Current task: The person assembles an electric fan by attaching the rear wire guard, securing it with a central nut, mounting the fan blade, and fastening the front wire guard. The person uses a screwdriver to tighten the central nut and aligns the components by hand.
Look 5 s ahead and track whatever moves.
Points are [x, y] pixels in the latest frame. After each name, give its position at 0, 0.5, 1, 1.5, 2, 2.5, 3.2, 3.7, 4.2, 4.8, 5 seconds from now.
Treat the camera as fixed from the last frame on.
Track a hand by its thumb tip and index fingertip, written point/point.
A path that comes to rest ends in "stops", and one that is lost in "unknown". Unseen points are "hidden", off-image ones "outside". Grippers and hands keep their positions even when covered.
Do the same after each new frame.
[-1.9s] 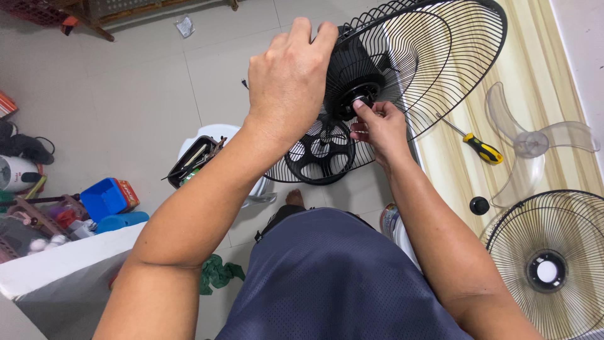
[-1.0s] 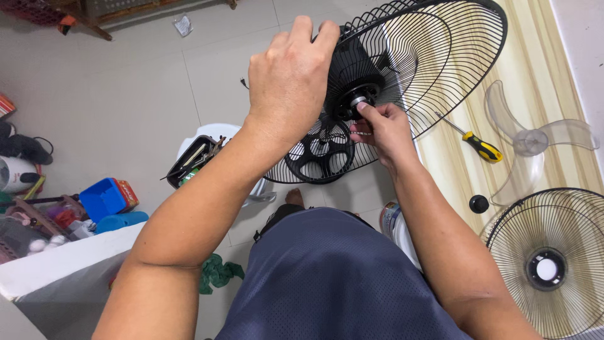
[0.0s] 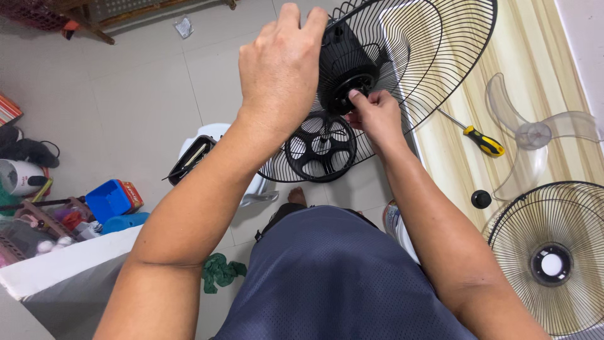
left hand: [303, 41]/[312, 24] [286, 47]/[299, 25] [292, 47]/[305, 26] [297, 48]/[308, 29] [301, 49]/[311, 24] [303, 51]/[313, 28] [305, 52]/[313, 31] [305, 55]/[313, 31] [303, 57]/[313, 33] stops
right hand: [353, 91]/[363, 99] [341, 101]/[367, 95] [345, 103]/[371, 92] [356, 88]/[359, 95] [344, 109]/[375, 79] [365, 87]/[366, 95] [370, 87]/[355, 106] [354, 93]/[366, 97] [366, 87]/[367, 96] [359, 94]/[373, 94] [372, 92]/[355, 110]

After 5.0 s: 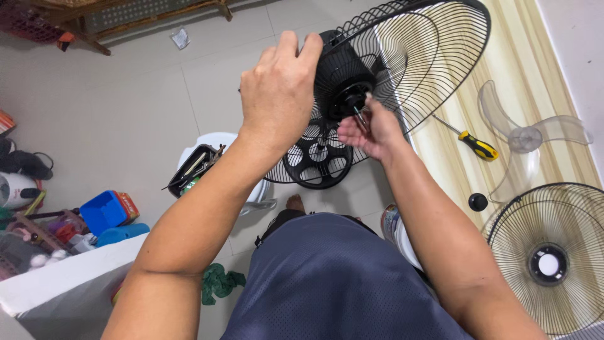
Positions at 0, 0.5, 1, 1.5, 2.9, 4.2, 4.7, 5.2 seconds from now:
black rear wire fan guard: [370, 87] [369, 93] [372, 95] [373, 94] [376, 96] stops
left hand: [301, 68]/[310, 47] [300, 72]/[310, 49] [300, 72]/[311, 50] [302, 74]/[312, 49] [301, 78]/[311, 55] [301, 82]/[309, 52] [293, 84]/[306, 54] [295, 89]/[306, 56]
right hand: [367, 100]/[351, 117] [349, 107]/[346, 123] [342, 132]/[359, 124] [350, 128]/[366, 110] [348, 126]/[358, 125] [363, 99]/[357, 122] [370, 106]/[342, 125] [367, 106]/[341, 124]

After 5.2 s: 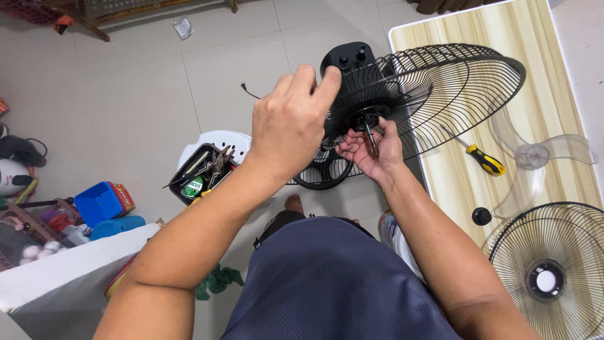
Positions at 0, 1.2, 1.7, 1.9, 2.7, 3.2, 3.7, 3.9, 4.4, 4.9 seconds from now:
black rear wire fan guard: [389, 108] [390, 113] [351, 104] [342, 103] [373, 103] stops
translucent three-wing fan blade: [531, 157] [531, 157] [531, 157] [531, 157] [531, 157] [531, 137] [552, 132] [597, 122] outside [565, 158]
left hand: [317, 101]/[332, 69] [313, 97]/[326, 70] [300, 101]/[301, 82] [313, 113]/[311, 97] [422, 203]/[438, 195] [387, 208]/[393, 196] [385, 204]/[391, 193] [391, 203]/[396, 193] [432, 213]/[440, 200] [488, 216]/[494, 197]
right hand: [379, 117]/[352, 133] [390, 131]/[358, 146] [430, 213]/[424, 212] [458, 223]/[456, 219] [551, 186]/[558, 182] [509, 150]/[553, 130] [546, 149]/[574, 134] [581, 143]/outside outside [570, 175]/[573, 153]

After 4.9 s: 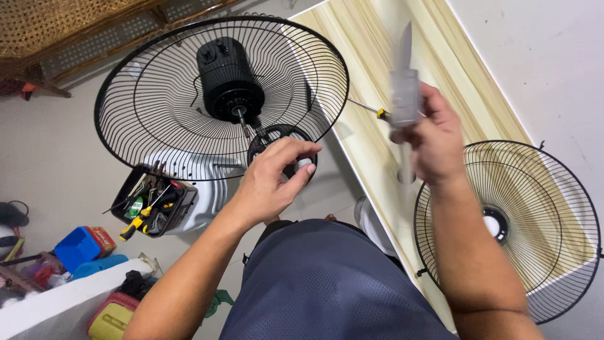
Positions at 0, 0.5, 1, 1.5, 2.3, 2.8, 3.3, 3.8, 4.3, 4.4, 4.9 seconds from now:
translucent three-wing fan blade: [405, 98] [424, 128] [433, 145] [375, 170] [311, 129] [305, 127] [356, 126] [303, 140] [263, 140] [264, 138] [267, 136]
left hand: [311, 168]/[316, 149] [326, 171]/[333, 151] [359, 188]/[375, 167] [353, 195]/[365, 162] [244, 134]/[243, 140] [250, 128]/[246, 131] [256, 128]/[247, 133] [248, 180]/[239, 184] [257, 160]/[226, 131] [261, 156]/[228, 123] [263, 151]/[238, 126]
right hand: [410, 113]/[409, 91] [426, 147]/[409, 141] [436, 163]/[406, 154] [376, 189]/[368, 172] [327, 138]/[318, 126] [322, 141]/[319, 123] [366, 136]/[365, 118] [315, 150]/[313, 130] [280, 144]/[277, 126] stops

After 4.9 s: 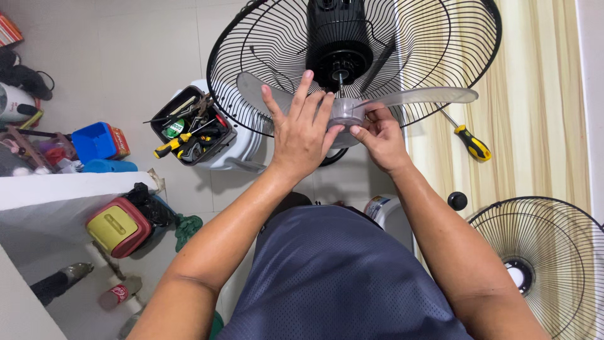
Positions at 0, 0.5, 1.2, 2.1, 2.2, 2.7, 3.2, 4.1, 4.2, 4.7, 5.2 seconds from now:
translucent three-wing fan blade: [345, 114] [345, 113] [348, 108] [346, 98] [346, 99] [346, 103] [350, 125] [353, 126] [353, 122] [351, 115] [342, 104]
left hand: [342, 129]/[330, 95] [341, 128]/[329, 95] [344, 121]/[333, 89] [344, 113]/[331, 81] [344, 114]/[332, 82] [337, 112]/[341, 78] [337, 130]/[339, 115] [339, 135]/[340, 125] [343, 134]/[343, 120] [341, 128]/[339, 107] [330, 115]/[335, 84]
right hand: [353, 129]/[360, 108] [353, 130]/[359, 107] [356, 124]/[363, 102] [357, 110]/[354, 90] [357, 111]/[355, 90] [354, 114]/[354, 91] [355, 141]/[358, 120] [359, 143]/[363, 122] [361, 139]/[364, 118] [359, 133]/[360, 103] [348, 120]/[354, 96]

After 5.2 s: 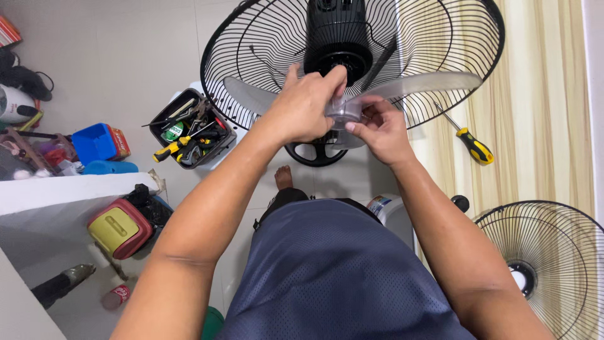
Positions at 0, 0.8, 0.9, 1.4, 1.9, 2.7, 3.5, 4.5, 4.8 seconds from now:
translucent three-wing fan blade: [343, 111] [345, 89] [344, 90] [351, 98] [358, 97] [354, 102] [351, 107] [350, 111] [359, 102]
small black blade cap: [460, 203] [460, 203] [460, 203] [460, 203] [466, 197] [372, 140] [347, 125] [347, 124] [359, 118]
left hand: [331, 123]/[336, 93] [332, 100]/[338, 71] [332, 101]/[338, 69] [341, 110]/[352, 76] [346, 111]/[359, 75] [346, 110]/[357, 82] [349, 109]/[356, 87] [337, 110]/[348, 88] [294, 180]/[306, 173]
right hand: [349, 127]/[355, 102] [346, 104]/[356, 79] [346, 105]/[355, 81] [355, 115]/[376, 91] [452, 204]/[468, 197] [365, 147]/[380, 137] [341, 126]/[358, 120] [364, 125]/[351, 127] [372, 120]/[361, 123]

